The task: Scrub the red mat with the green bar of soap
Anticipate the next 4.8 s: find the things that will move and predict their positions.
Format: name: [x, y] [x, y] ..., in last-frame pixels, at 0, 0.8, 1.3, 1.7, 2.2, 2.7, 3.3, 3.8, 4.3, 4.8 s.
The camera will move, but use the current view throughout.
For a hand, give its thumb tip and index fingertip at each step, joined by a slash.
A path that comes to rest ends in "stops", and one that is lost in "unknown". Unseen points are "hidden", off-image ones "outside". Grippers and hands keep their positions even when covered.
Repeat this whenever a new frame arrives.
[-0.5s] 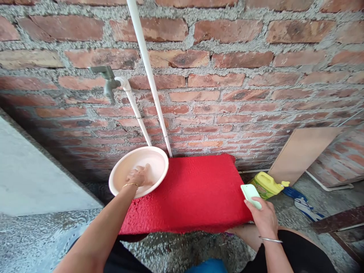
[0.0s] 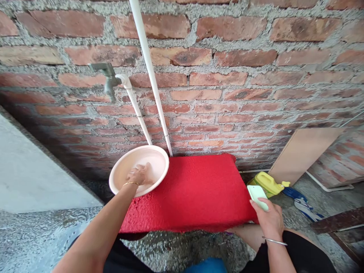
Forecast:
light green bar of soap: [258, 197] [209, 198] [204, 198] [232, 189] [220, 190] [194, 194] [211, 182] [211, 179] [188, 172] [178, 172]
right hand: [251, 199]/[256, 199] [209, 205]/[210, 201] [204, 207]/[205, 200] [227, 194]/[231, 190] [216, 197]/[219, 192] [193, 204]/[195, 196] [207, 187]/[211, 182] [207, 183]/[210, 179] [189, 179]/[189, 175] [178, 179]/[178, 174]

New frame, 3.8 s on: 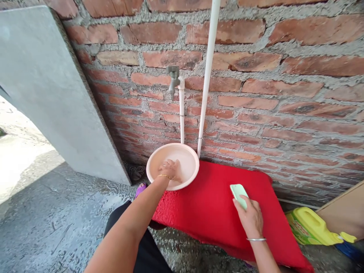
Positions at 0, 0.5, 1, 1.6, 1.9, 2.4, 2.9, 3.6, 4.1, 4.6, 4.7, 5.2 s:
light green bar of soap: [239, 196] [214, 181] [204, 177] [211, 171] [243, 175] [213, 166] [270, 182] [206, 174] [216, 180] [232, 192] [232, 193] [244, 214]
left hand: [180, 183]/[177, 160] [181, 184]/[177, 161] [180, 184]/[177, 160] [179, 183]/[177, 161] [179, 183]/[177, 160] [178, 183]/[177, 161] [179, 183]/[177, 161] [181, 184]/[177, 160] [178, 183]/[177, 160] [181, 177]/[182, 167] [188, 172]/[190, 162] [238, 223]/[249, 201]
right hand: [235, 199]/[238, 195] [214, 188]/[215, 183] [202, 184]/[203, 180] [210, 177]/[211, 173] [239, 177]/[242, 176] [211, 172]/[212, 168] [264, 182]/[269, 185] [203, 181]/[206, 175] [213, 188]/[214, 183] [231, 199]/[231, 193] [233, 202]/[233, 195] [244, 222]/[243, 211]

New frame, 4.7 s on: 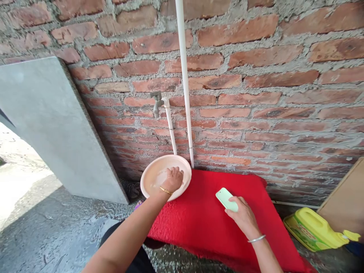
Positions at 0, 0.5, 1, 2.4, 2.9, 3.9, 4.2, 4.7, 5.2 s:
light green bar of soap: [227, 199] [239, 220] [202, 176] [206, 181] [197, 187] [236, 220] [186, 206] [215, 220] [220, 226]
left hand: [183, 182]/[184, 173] [234, 230]/[243, 206] [204, 181]/[196, 171] [211, 188]/[205, 181] [200, 193]/[195, 185] [241, 236]/[231, 212] [189, 214]/[186, 202] [217, 235]/[211, 214] [221, 244]/[216, 221]
right hand: [228, 209]/[228, 202] [240, 228]/[238, 217] [267, 210]/[273, 209] stops

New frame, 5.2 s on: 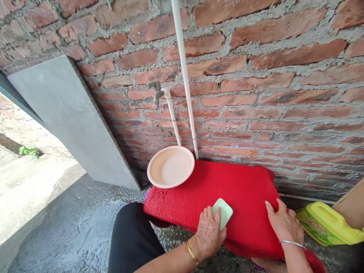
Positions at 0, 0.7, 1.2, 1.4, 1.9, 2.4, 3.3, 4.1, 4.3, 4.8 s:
light green bar of soap: [222, 213] [241, 203] [210, 181] [238, 195] [225, 163] [236, 171] [229, 182] [241, 200] [254, 215] [241, 214]
left hand: [223, 230]/[218, 208] [243, 220]/[237, 200] [212, 187]/[208, 178] [239, 206]/[234, 189] [229, 169]/[223, 164] [241, 179]/[233, 171] [232, 191]/[226, 179] [243, 215]/[237, 196] [257, 231]/[248, 207] [242, 232]/[238, 209]

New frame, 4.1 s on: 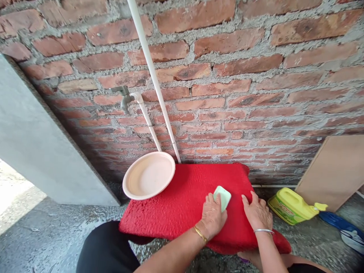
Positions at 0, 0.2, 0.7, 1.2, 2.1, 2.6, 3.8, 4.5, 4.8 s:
light green bar of soap: [221, 198] [232, 211] [222, 212] [207, 213] [213, 205] [184, 184] [202, 184] [214, 203] [224, 221]
left hand: [223, 212]/[218, 195] [236, 225]/[228, 203] [223, 229]/[219, 207] [207, 227]/[204, 207] [214, 218]/[210, 200] [187, 191]/[182, 182] [206, 191]/[201, 183] [217, 217]/[211, 200] [227, 241]/[222, 217]

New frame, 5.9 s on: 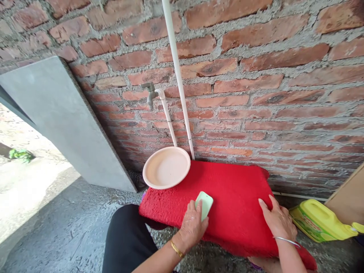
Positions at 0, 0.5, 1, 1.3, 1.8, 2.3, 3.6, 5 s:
light green bar of soap: [203, 206] [181, 203] [192, 191] [226, 213] [202, 184] [199, 177] [201, 170] [208, 164]
left hand: [203, 219]/[200, 201] [182, 212]/[181, 199] [193, 199]/[190, 188] [228, 228]/[222, 208] [207, 193]/[201, 184] [203, 183]/[197, 176] [204, 176]/[200, 171] [213, 170]/[207, 166]

